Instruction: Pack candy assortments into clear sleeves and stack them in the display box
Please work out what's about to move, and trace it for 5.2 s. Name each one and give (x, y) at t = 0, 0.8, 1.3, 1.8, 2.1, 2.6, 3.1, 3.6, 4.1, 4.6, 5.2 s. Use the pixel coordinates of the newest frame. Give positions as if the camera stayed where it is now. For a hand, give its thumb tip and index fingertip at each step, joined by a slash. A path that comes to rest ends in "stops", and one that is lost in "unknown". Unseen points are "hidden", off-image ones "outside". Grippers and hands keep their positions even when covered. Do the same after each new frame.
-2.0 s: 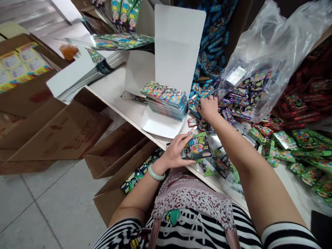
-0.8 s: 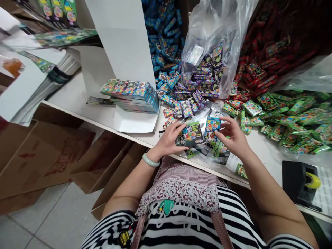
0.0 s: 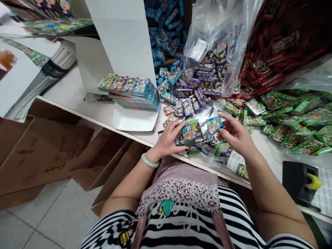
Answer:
clear sleeve with black printed card: (187, 133) (193, 134) (209, 150) (208, 155) (209, 152) (210, 154) (210, 152) (211, 153) (210, 153) (210, 153) (212, 154)
small blue candy box: (214, 127) (205, 131) (213, 134) (210, 142) (213, 136) (215, 139) (216, 138) hidden hidden hidden hidden
left hand: (189, 149)/(186, 122) (195, 148)/(188, 124) (202, 144)/(198, 135) (204, 153)/(204, 136) (204, 149)/(204, 134) (207, 142)/(207, 142) (208, 140)/(206, 135) (213, 137)/(209, 138) (210, 138)/(208, 138) (209, 143)/(213, 139) (215, 147)/(213, 144)
right hand: (218, 129)/(216, 115) (204, 137)/(201, 123) (213, 138)/(210, 129) (211, 148)/(209, 142) (218, 143)/(223, 132) (222, 144)/(223, 147) (221, 144)/(222, 144) (216, 139)/(221, 141) (216, 140)/(219, 142) (218, 136)/(217, 138) (217, 137)/(223, 138)

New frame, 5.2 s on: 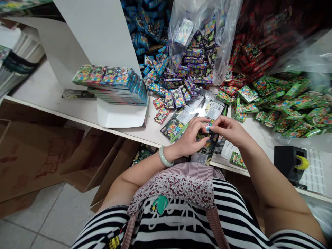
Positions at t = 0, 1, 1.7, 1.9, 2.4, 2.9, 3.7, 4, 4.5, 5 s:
clear sleeve with black printed card: (204, 145) (205, 146) (203, 146) (203, 146) (202, 145) (207, 144) (211, 146) (204, 145) (201, 146) (172, 125)
left hand: (207, 137)/(205, 135) (202, 133)/(199, 133) (200, 127)/(200, 128) (202, 128)/(201, 130) (197, 135)/(199, 126) (199, 131)/(199, 127) (207, 132)/(205, 131) (203, 131)/(203, 131) (207, 131)/(202, 129) (164, 129)/(165, 117)
right hand: (208, 127)/(215, 128) (216, 135)/(214, 135) (215, 136)/(211, 132) (216, 136)/(208, 133) (213, 134)/(209, 132) (241, 136)/(240, 132) (235, 135)/(236, 137) (205, 128)/(210, 131) (202, 128)/(209, 129) (214, 118)/(212, 116)

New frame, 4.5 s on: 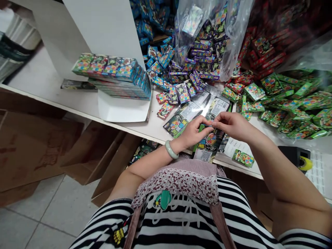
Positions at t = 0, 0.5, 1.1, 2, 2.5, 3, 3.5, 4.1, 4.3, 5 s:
clear sleeve with black printed card: (207, 143) (188, 119) (104, 63) (105, 58) stops
clear sleeve with black printed card: hidden hidden (212, 119) (227, 116) (209, 110) (204, 119) (212, 142) (213, 145) (213, 145) (210, 147)
left hand: (212, 128)/(208, 126) (172, 124)/(172, 112) (128, 83)/(117, 63) (210, 113)/(217, 109) (199, 111)/(201, 104) (202, 111)/(201, 104) (211, 133)/(210, 116) (212, 121)/(210, 114) (213, 122)/(209, 122) (210, 131)/(208, 127)
right hand: (208, 125)/(215, 126) (221, 115)/(219, 113) (213, 123)/(212, 123) (237, 115)/(234, 115) (231, 111)/(233, 97) (208, 136)/(212, 134) (229, 132)/(230, 120) (229, 127)/(229, 121) (226, 130)/(229, 130) (224, 135)/(224, 136)

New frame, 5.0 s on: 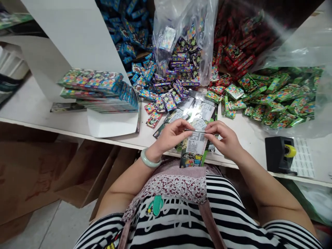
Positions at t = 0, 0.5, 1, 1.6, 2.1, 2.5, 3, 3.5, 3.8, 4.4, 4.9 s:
clear sleeve with black printed card: (195, 149) (196, 147) (198, 147) (193, 146) (191, 141) (180, 124) (185, 127) (184, 124) (172, 121) (170, 125) (176, 127)
small green candy box: hidden hidden hidden hidden hidden (232, 107) (234, 109) (230, 114) (215, 117) (204, 119) (197, 124)
left hand: (192, 133)/(191, 130) (191, 129)/(190, 127) (196, 130)/(194, 130) (197, 131)/(190, 129) (185, 123)/(186, 119) (164, 121)/(158, 116) (183, 135)/(181, 118) (185, 134)/(185, 114) (177, 133)/(171, 110) (175, 136)/(170, 114) (180, 139)/(178, 115)
right hand: (206, 136)/(207, 137) (228, 134)/(228, 135) (216, 132)/(220, 134) (191, 127)/(199, 128) (209, 119)/(207, 120) (234, 111)/(233, 105) (235, 115)/(235, 106) (234, 114)/(232, 111) (219, 117)/(218, 113) (201, 125)/(203, 111) (201, 134)/(193, 116)

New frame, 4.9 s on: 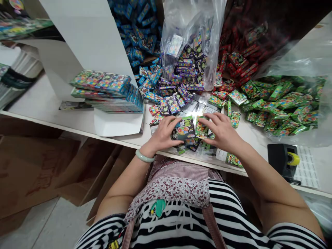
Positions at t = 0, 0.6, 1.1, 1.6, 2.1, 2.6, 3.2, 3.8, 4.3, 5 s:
clear sleeve with black printed card: (181, 129) (182, 130) (177, 126) (176, 127) (178, 130) (182, 134) (174, 129) (171, 129) (176, 132) (181, 134)
small green candy box: (201, 127) (194, 127) hidden hidden hidden hidden hidden hidden hidden hidden
small red candy box: hidden hidden (223, 94) (213, 118) (204, 120) (201, 133) hidden hidden hidden hidden
small purple candy box: hidden hidden hidden hidden hidden hidden (195, 98) (200, 109) (213, 120) (220, 127)
left hand: (183, 142)/(183, 118) (185, 141)/(183, 118) (181, 138)/(178, 116) (181, 139)/(176, 116) (182, 142)/(179, 119) (186, 146)/(185, 123) (181, 142)/(176, 118) (177, 142)/(171, 118) (179, 144)/(175, 120) (184, 146)/(183, 123)
right hand: (204, 137)/(197, 119) (197, 130)/(192, 117) (222, 97)/(224, 94) (214, 111)/(212, 112) (203, 128)/(206, 113) (204, 141)/(193, 127) (197, 105)/(195, 99) (205, 113)/(199, 110) (220, 126)/(208, 124) (217, 135)/(221, 121)

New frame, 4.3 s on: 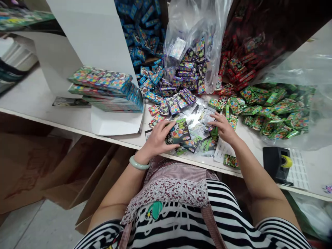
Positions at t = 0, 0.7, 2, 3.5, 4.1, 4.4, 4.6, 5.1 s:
clear sleeve with black printed card: (175, 133) (181, 135) (179, 137) (172, 134) (178, 132) (180, 135) (180, 136) (182, 131)
small purple candy box: (212, 122) (218, 130) (191, 133) hidden hidden hidden hidden hidden
small blue candy box: hidden hidden hidden (203, 120) (198, 127) (197, 133) (198, 134) (194, 127)
left hand: (178, 146)/(176, 122) (183, 148)/(183, 124) (183, 149)/(180, 124) (176, 147)/(173, 123) (181, 146)/(179, 122) (182, 148)/(181, 125) (182, 149)/(182, 125) (186, 144)/(180, 121)
right hand: (218, 128)/(207, 126) (215, 137)/(219, 124) (193, 141)/(189, 125) (200, 132)/(197, 117) (199, 136)/(192, 118) (198, 142)/(189, 122) (199, 143)/(191, 124) (193, 139)/(194, 122)

